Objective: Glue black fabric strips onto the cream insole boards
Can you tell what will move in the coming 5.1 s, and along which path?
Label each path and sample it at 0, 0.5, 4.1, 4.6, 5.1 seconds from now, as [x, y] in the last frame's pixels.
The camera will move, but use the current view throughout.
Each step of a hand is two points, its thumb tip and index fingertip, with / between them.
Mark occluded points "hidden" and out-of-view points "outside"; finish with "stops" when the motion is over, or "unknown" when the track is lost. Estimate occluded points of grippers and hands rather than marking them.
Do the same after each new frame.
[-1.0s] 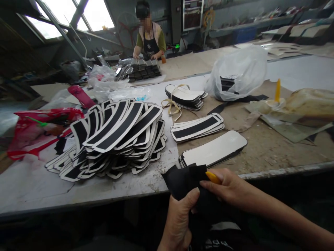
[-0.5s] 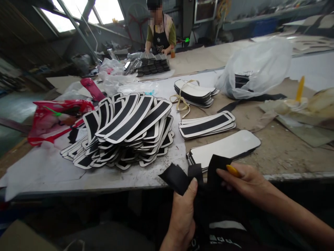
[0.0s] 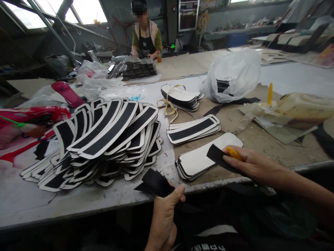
yellow-handled glue brush: [234, 153] [196, 152] [249, 129] [269, 139] [278, 156]
bundle of black fabric strips: [157, 184] [161, 169] hidden [155, 170] [154, 175]
black fabric strip: [230, 162] [211, 156] [210, 153] [216, 148] [215, 162]
cream insole board: [209, 155] [209, 155] [209, 155] [217, 148] [215, 163]
left hand: [182, 184]/[173, 187] [182, 166]/[178, 173] unknown
right hand: [221, 158]/[225, 163] [192, 159]/[199, 161] [234, 133]/[244, 137] [244, 132]/[253, 136] [250, 142]/[255, 147]

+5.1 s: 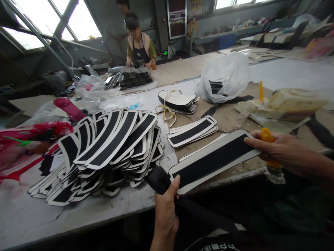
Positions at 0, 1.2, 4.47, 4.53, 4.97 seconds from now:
yellow-handled glue brush: [270, 150] [272, 173] [282, 113] [286, 115] [208, 153]
bundle of black fabric strips: [158, 180] [162, 190] hidden hidden [166, 169]
black fabric strip: [214, 161] [210, 177] [190, 133] stops
cream insole board: [215, 162] [212, 179] [190, 133] stops
left hand: [178, 175]/[174, 174] [178, 184]/[163, 175] unknown
right hand: [244, 140]/[250, 143] [256, 155]/[263, 164] [278, 112]/[277, 115] [279, 114]/[276, 117] [208, 147]/[206, 151]

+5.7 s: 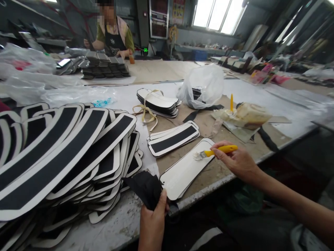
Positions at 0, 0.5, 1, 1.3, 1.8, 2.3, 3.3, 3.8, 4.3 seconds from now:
yellow-handled glue brush: [216, 151] [229, 149] [221, 161] [209, 187] [197, 179] [212, 163] [233, 182] [196, 235] [205, 220]
bundle of black fabric strips: [146, 189] [145, 190] [145, 192] [146, 194] [147, 193] [146, 193] [138, 200] [131, 236] [131, 246]
left hand: [166, 189]/[167, 205] [167, 189]/[167, 211] [169, 191]/[169, 212] [169, 192]/[169, 212] [167, 193]/[168, 209] [166, 192]/[169, 208] [163, 192]/[162, 201] [151, 225]/[157, 218] [155, 224]/[161, 224]
right hand: [214, 151]/[212, 152] [225, 151]/[220, 149] [218, 168]/[211, 165] [209, 187]/[203, 186] [204, 174]/[200, 175] [210, 161]/[208, 161] [230, 179]/[224, 184] outside/[184, 250] [199, 235]/[204, 242]

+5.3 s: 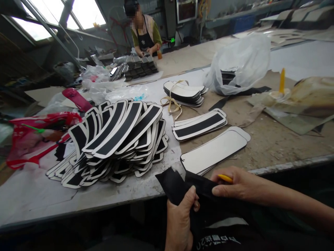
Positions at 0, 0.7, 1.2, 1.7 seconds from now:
yellow-handled glue brush: [225, 179] [207, 145] [204, 147] [203, 149]
bundle of black fabric strips: [173, 185] [164, 167] [167, 163] [168, 161]
black fabric strip: [206, 187] [218, 155] [215, 155] [215, 156]
left hand: [193, 187]/[194, 198] [178, 166]/[180, 169] [186, 160]/[184, 167] [188, 159]/[185, 162]
right hand: [213, 193]/[216, 194] [199, 152]/[209, 155] [198, 152]/[206, 156] [197, 152]/[205, 158]

